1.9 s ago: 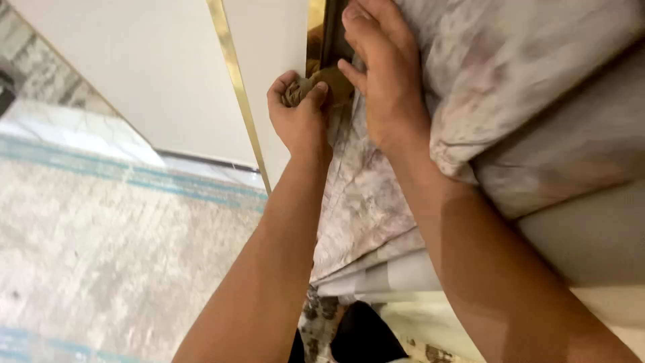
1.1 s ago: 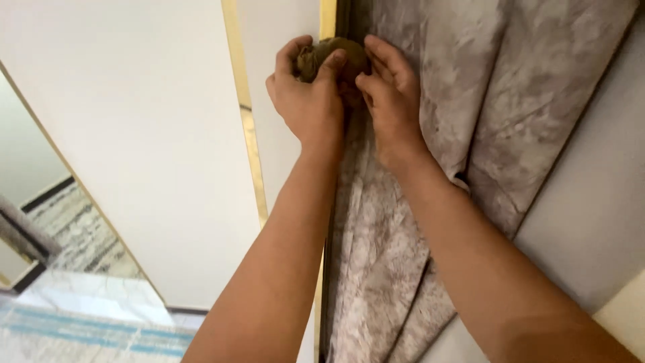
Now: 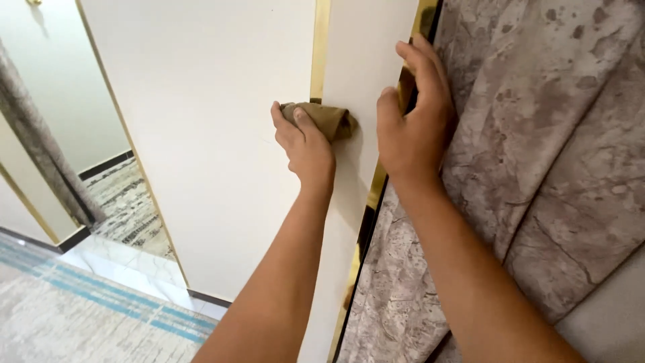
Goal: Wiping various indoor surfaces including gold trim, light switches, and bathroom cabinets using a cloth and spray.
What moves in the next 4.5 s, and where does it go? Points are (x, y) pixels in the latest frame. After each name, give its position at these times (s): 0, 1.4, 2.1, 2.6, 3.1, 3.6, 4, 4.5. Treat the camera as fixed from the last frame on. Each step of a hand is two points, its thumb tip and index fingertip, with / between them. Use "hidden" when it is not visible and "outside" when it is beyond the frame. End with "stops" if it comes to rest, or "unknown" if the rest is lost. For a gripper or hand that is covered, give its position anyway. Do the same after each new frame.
olive-brown cleaning cloth: (321, 120) (188, 248) (20, 319) outside (5, 203) (37, 183) (61, 182) (74, 177)
left hand: (297, 110)/(274, 101) (179, 247)/(151, 230) outside/(10, 290) outside outside/(15, 179) (35, 154)/(62, 158) (65, 171)/(86, 168) (79, 162)/(90, 168)
right hand: (395, 89)/(401, 44) (195, 257)/(202, 235) (32, 303)/(31, 303) (21, 248)/(7, 256) (2, 187)/(11, 203) (45, 177)/(48, 182) (53, 181)/(67, 187) (62, 174)/(84, 181)

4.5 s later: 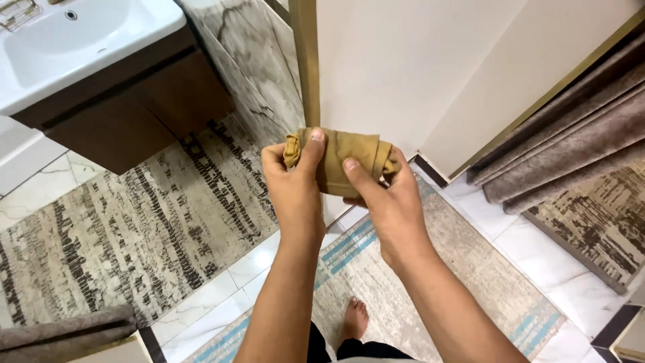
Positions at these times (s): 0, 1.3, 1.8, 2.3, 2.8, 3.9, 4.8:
olive-brown cleaning cloth: (340, 159) (326, 125) (327, 108) (320, 149) (316, 173) (312, 196) (303, 128)
left hand: (315, 134)/(300, 143) (315, 120)/(303, 111) (318, 95)/(319, 90) (314, 140)/(313, 141) (309, 168)/(309, 166) (310, 197)/(306, 192) (299, 127)/(288, 122)
right hand: (350, 161)/(360, 147) (330, 116)/(359, 119) (332, 100)/(343, 94) (325, 145)/(332, 144) (317, 171)/(327, 174) (312, 203)/(325, 193) (307, 138)/(329, 125)

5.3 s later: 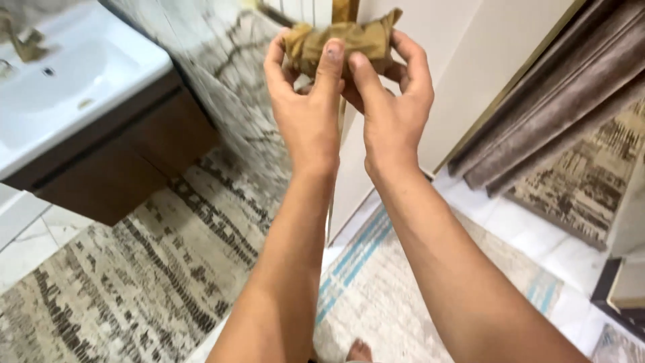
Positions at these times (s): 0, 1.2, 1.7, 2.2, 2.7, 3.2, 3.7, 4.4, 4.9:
olive-brown cleaning cloth: (341, 45) hidden outside (187, 165) outside hidden hidden outside outside
left hand: (334, 50)/(289, 34) outside outside (194, 174)/(141, 168) outside unknown
right hand: (358, 58)/(386, 32) outside outside (211, 169)/(218, 146) outside unknown

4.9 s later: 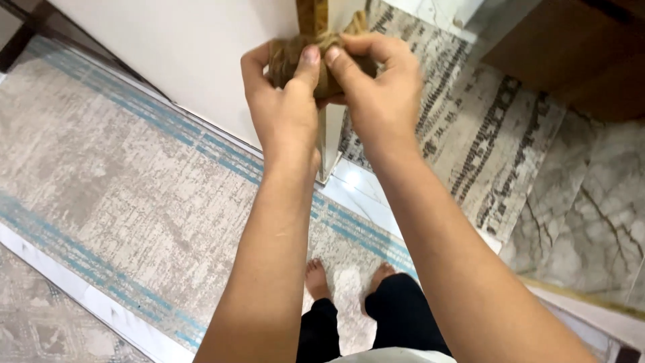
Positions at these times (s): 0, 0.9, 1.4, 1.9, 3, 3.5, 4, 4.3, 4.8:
olive-brown cleaning cloth: (321, 61) (351, 170) (349, 178) (356, 176) (306, 114) hidden hidden hidden (365, 58)
left hand: (312, 48)/(285, 44) (343, 174)/(340, 171) (343, 179)/(342, 178) (350, 177)/(344, 175) (278, 100)/(268, 109) unknown
right hand: (331, 52)/(339, 44) (357, 171)/(361, 169) (356, 177)/(359, 174) (363, 175)/(365, 171) (314, 136)/(322, 91) unknown

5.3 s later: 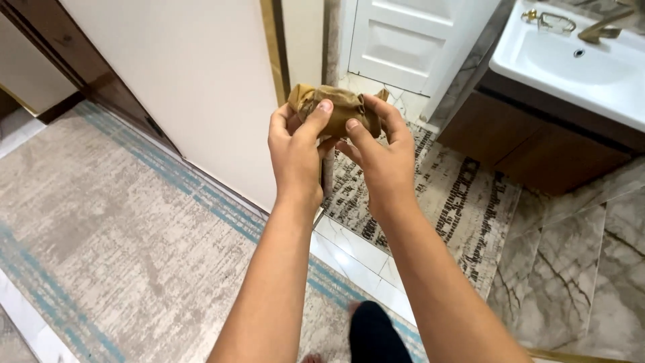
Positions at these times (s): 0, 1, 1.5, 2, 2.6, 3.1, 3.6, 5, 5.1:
olive-brown cleaning cloth: (337, 111) (360, 109) (299, 17) outside outside (254, 58) (262, 10) (280, 153) (284, 159)
left hand: (324, 105)/(308, 102) (357, 118)/(319, 119) (306, 20)/(249, 20) outside outside (248, 53)/(232, 66) outside/(232, 15) (279, 158)/(268, 164) (283, 161)/(273, 168)
right hand: (351, 126)/(362, 103) (373, 134)/(370, 86) (309, 54)/outside outside outside (259, 46)/(242, 38) outside (284, 148)/(279, 146) (287, 151)/(283, 150)

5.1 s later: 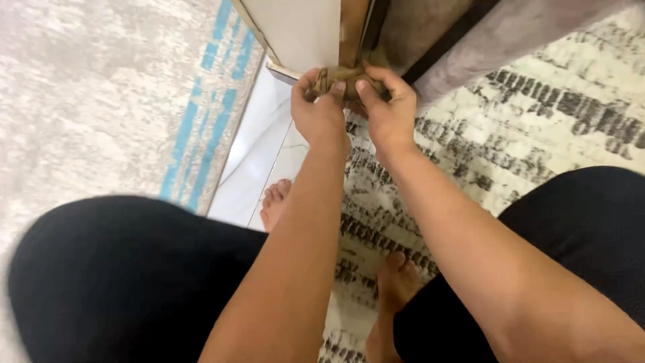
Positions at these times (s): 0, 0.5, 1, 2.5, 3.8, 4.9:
olive-brown cleaning cloth: (345, 83) (373, 81) (354, 75) hidden hidden hidden
left hand: (339, 84)/(316, 71) (369, 86)/(352, 76) (350, 80)/(335, 71) unknown
right hand: (360, 81)/(361, 69) (385, 79)/(387, 77) (366, 70)/(365, 67) unknown

